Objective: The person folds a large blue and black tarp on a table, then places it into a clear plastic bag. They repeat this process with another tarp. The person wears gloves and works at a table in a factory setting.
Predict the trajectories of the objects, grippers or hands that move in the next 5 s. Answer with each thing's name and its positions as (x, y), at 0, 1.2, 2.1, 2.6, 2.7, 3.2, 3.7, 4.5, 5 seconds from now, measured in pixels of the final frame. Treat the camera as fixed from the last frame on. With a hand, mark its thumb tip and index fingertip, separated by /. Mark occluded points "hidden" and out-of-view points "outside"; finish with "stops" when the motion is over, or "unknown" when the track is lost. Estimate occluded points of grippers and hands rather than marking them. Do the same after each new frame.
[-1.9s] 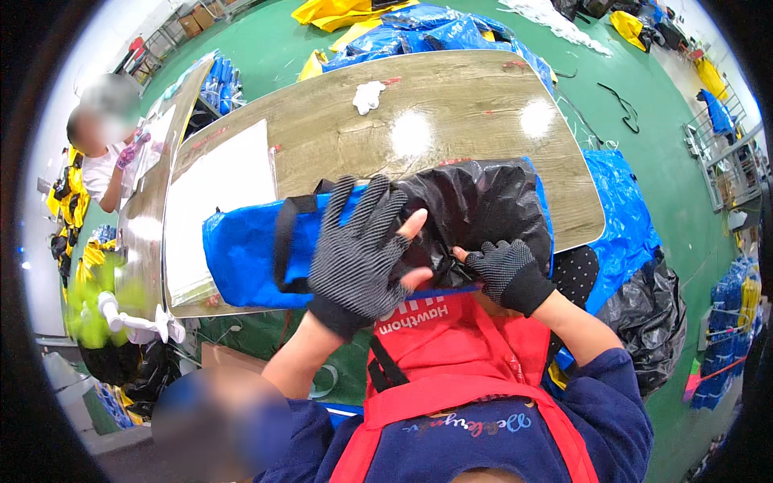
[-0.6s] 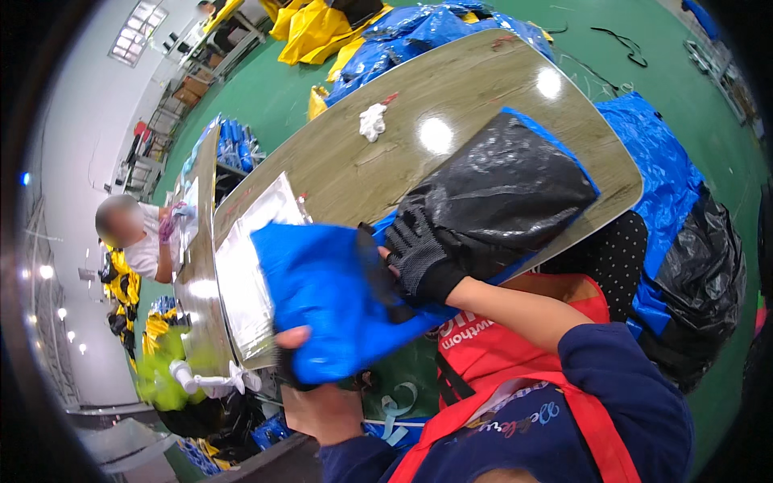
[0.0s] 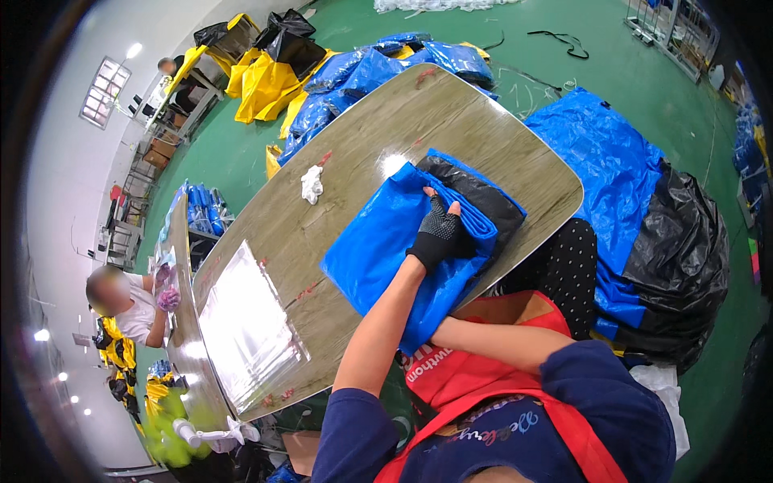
blue and black tarp: (417, 248) (417, 249) (433, 246) (443, 268) (459, 273) (449, 293) (460, 289) (469, 278) (491, 268)
clear plastic bag: (248, 326) (248, 326) (248, 326) (248, 326) (248, 326) (248, 326) (248, 326) (241, 323) (301, 292)
left hand: (454, 204)/(424, 191) (444, 200)/(432, 164) (462, 215)/(456, 181) (439, 245)/(427, 213) (440, 257)/(430, 228) (438, 279)/(409, 226) (333, 199)/(320, 197) (262, 296)/(270, 286) (316, 292)/(314, 280)
right hand: (384, 319)/(373, 288) (461, 238)/(480, 196) (475, 198)/(479, 169) (498, 289)/(485, 268) (512, 278)/(502, 258) (492, 282)/(492, 276) (522, 311)/(518, 286) (535, 294)/(530, 271) (553, 285)/(545, 263)

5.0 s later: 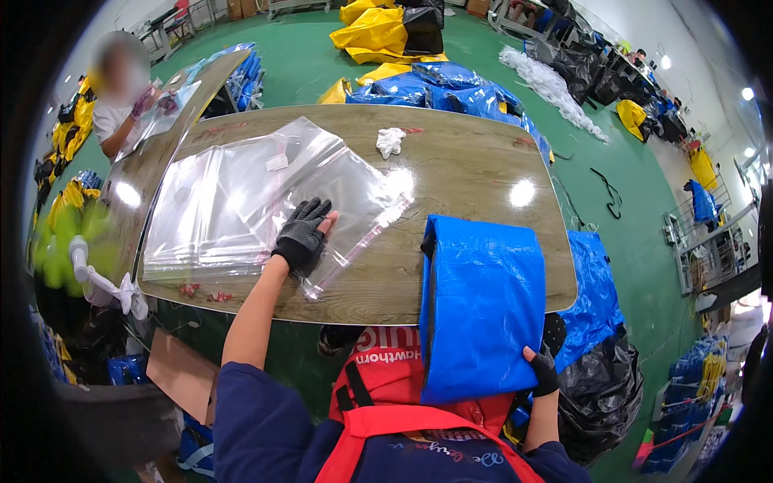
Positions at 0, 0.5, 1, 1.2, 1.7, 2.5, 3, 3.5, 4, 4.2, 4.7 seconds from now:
blue and black tarp: (483, 309) (414, 323) (391, 331) (391, 328) (390, 333) (389, 333) (393, 333) (395, 331) (396, 328) (391, 325) (378, 333)
clear plastic bag: (332, 211) (361, 214) (340, 211) (340, 207) (359, 208) (362, 206) (370, 208) (370, 207) (374, 205) (370, 205) (364, 212)
clear plastic bag: (284, 175) (313, 172) stops
left hand: (329, 223)/(332, 211) (368, 254)/(374, 233) (370, 282)/(373, 254) (364, 284)/(361, 251) (350, 295)/(339, 258) (350, 298)/(336, 262) (350, 302)/(340, 268) (351, 301)/(342, 269) (350, 301)/(341, 270) (342, 301)/(331, 277) (311, 296)/(315, 283)
right hand: (526, 349)/(523, 332) (467, 362)/(462, 342) (386, 214)/(402, 226) (395, 212)/(400, 220) (423, 251)/(425, 253) (453, 233)/(454, 243) (460, 249)/(463, 258) (467, 236)/(466, 249) (465, 247)/(461, 258) (438, 260)/(434, 258) (440, 302)/(436, 309)

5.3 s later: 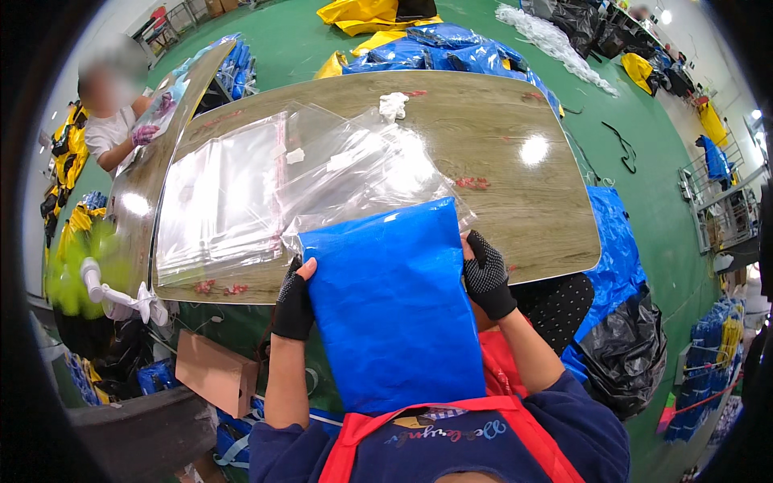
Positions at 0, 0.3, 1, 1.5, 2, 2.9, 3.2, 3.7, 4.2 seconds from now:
blue and black tarp: (393, 304) (394, 305) (416, 313) (442, 325) (448, 323) (477, 318) (460, 317) (462, 311) (551, 211)
clear plastic bag: (374, 187) (372, 190) (410, 234) (446, 259) (445, 252) (481, 282) (462, 285) (462, 299) (538, 200)
left hand: (312, 261)/(323, 250) (318, 258)/(329, 250) (359, 324)/(355, 286) (405, 327)/(388, 305) (430, 320)/(427, 281) (428, 327)/(421, 297) (419, 277)/(418, 260) (423, 379)/(418, 328) (470, 318)/(460, 295)
right hand: (462, 239)/(458, 245) (454, 225)/(452, 228) (467, 335)/(465, 290) (485, 344)/(490, 326) (490, 265)/(508, 242) (535, 301)/(517, 273) (511, 330)/(504, 288) (502, 395)/(502, 350) (596, 278)/(597, 259)

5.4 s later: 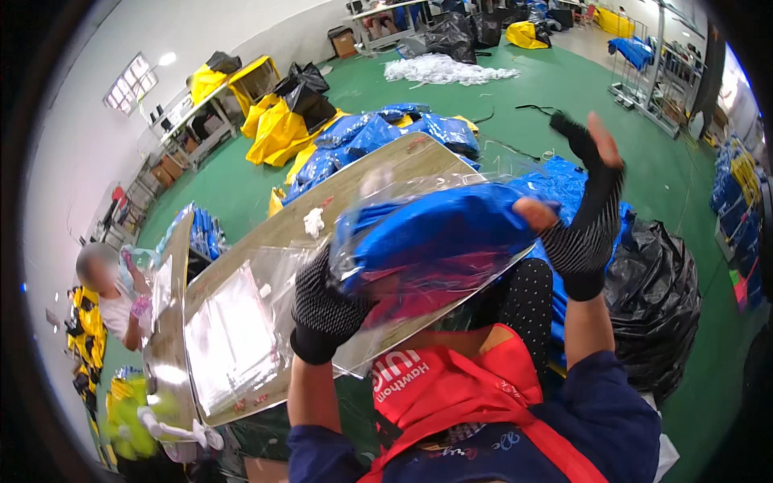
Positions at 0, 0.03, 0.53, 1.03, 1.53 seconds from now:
blue and black tarp: (435, 248) (431, 251) (396, 277) (403, 310) (355, 286)
clear plastic bag: (429, 248) (425, 251) (392, 274) (386, 301) (351, 281)
thin clear adhesive liner strip: hidden hidden hidden (331, 226) (363, 167)
left hand: (395, 290)/(360, 244) (392, 291)/(355, 249) (269, 264)/(298, 247) (233, 255)/(253, 251) (344, 340)/(281, 286)
right hand: (498, 217)/(510, 163) (505, 195)/(520, 140) (471, 172)/(466, 177) (437, 159)/(435, 165) (419, 135)/(414, 147)

